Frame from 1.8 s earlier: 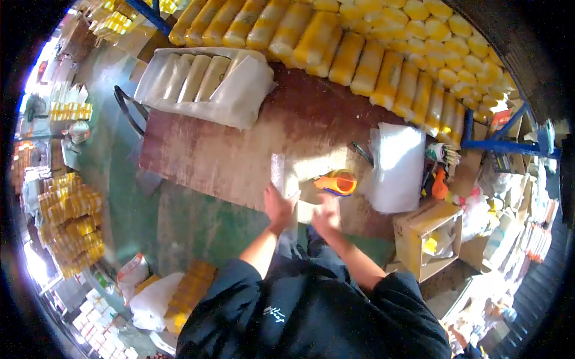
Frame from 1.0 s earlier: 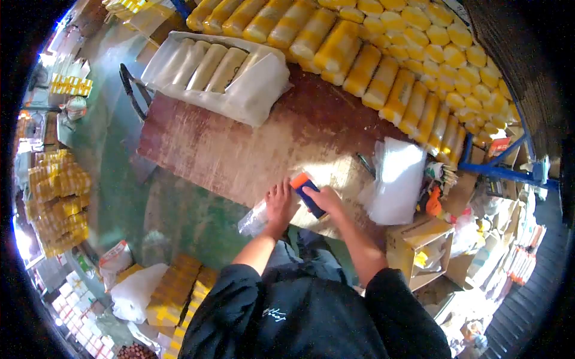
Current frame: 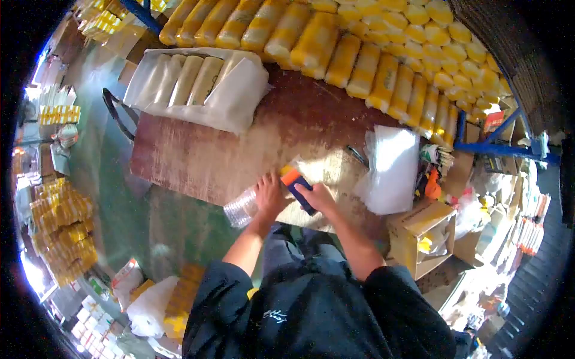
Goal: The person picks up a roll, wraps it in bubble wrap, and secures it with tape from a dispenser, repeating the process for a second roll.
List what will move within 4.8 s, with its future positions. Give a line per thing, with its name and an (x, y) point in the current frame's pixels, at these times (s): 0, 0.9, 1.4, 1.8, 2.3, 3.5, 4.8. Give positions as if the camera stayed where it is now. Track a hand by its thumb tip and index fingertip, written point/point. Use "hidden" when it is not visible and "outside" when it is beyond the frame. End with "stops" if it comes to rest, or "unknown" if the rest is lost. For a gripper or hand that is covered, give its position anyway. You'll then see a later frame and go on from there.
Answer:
bubble-wrapped roll: (263, 193) (270, 193) (275, 183) (277, 191) (297, 180) (295, 179) (289, 172)
orange and blue tape dispenser: (298, 189) (305, 190) (311, 192) (317, 200) (325, 204) (300, 204) (291, 191)
left hand: (287, 196)/(273, 168) (289, 194)/(276, 168) (295, 195)/(282, 167) (293, 192)/(284, 168) (306, 185)/(300, 160) (289, 201)/(278, 183) (279, 197)/(275, 170)
right hand: (296, 186)/(302, 200) (301, 189)/(306, 199) (307, 191)/(316, 201) (311, 195)/(318, 204) (324, 205)/(323, 217) (303, 205)/(304, 211) (290, 187)/(297, 202)

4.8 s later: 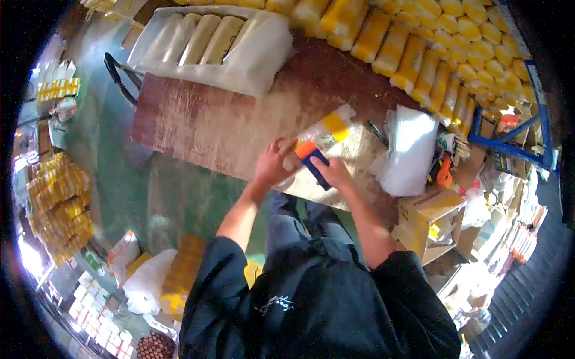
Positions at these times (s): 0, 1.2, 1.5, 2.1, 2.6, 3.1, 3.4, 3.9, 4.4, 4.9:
bubble-wrapped roll: (310, 142) (302, 131) (301, 132) (296, 134) (289, 136) (295, 142) (292, 175) (302, 172) (316, 177) (298, 193)
orange and blue tape dispenser: (314, 162) (310, 161) (306, 159) (305, 164) (317, 173) (344, 153) (362, 159) stops
left hand: (297, 168)/(295, 139) (300, 159)/(282, 136) (299, 161)/(278, 135) (296, 163)/(277, 140) (291, 166)/(271, 132) (297, 150)/(297, 150) (272, 165)/(303, 166) (267, 163)/(260, 154) (297, 163)/(294, 163) (293, 205)/(294, 199)
right hand: (312, 158)/(317, 174) (310, 157)/(318, 170) (306, 158)/(316, 171) (305, 163)/(317, 170) (317, 172)/(327, 178) (347, 162)/(351, 152) (355, 180)/(357, 163) (322, 199)/(316, 176) (332, 180)/(338, 171) (299, 197)/(299, 194)

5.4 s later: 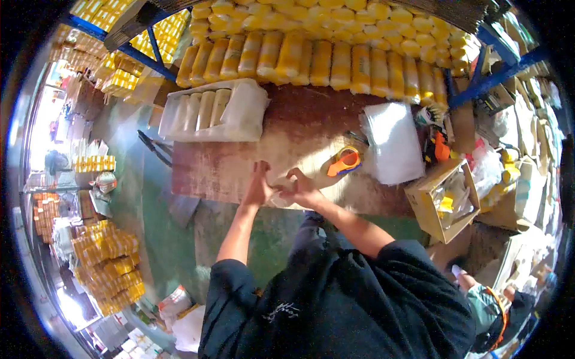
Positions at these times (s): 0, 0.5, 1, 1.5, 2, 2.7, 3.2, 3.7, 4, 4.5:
bubble-wrapped roll: (281, 191) (280, 187) (279, 185) (281, 185) (276, 182) (259, 171) (262, 181) (266, 176) (271, 177) (266, 177)
orange and blue tape dispenser: (344, 162) (344, 162) (342, 161) (278, 190) (292, 184) (279, 174) (285, 181) (311, 183) (322, 187) (298, 180)
left hand: (279, 183)/(269, 169) (279, 188)/(273, 186) (282, 187)/(272, 179) (287, 190)/(272, 178) (270, 177)/(270, 174) (253, 157)/(257, 149) (243, 173)/(235, 166) (292, 193)/(291, 171) (290, 184)/(297, 169) (275, 182)/(264, 156)
right hand: (281, 194)/(291, 177) (292, 184)/(294, 182) (342, 173)/(343, 162) (281, 193)/(292, 189) (292, 187)/(304, 188) (279, 175)/(290, 182) (280, 181)/(296, 181) (312, 183)/(321, 190) (322, 187)/(329, 195) (297, 183)/(307, 187)

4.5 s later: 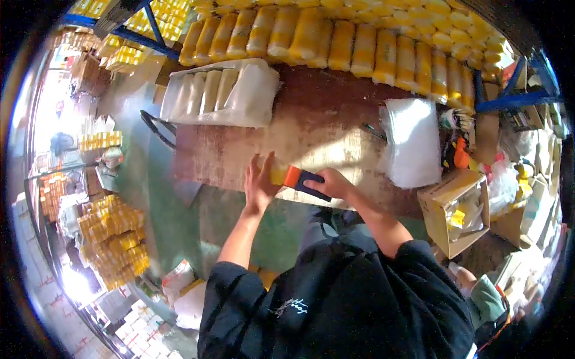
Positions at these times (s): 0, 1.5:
bubble-wrapped roll: (272, 176) (310, 174)
orange and blue tape dispenser: (306, 182) (344, 181)
left hand: (281, 181)/(271, 153) (319, 191)/(307, 159)
right hand: (305, 186)/(316, 188) (340, 189)/(349, 191)

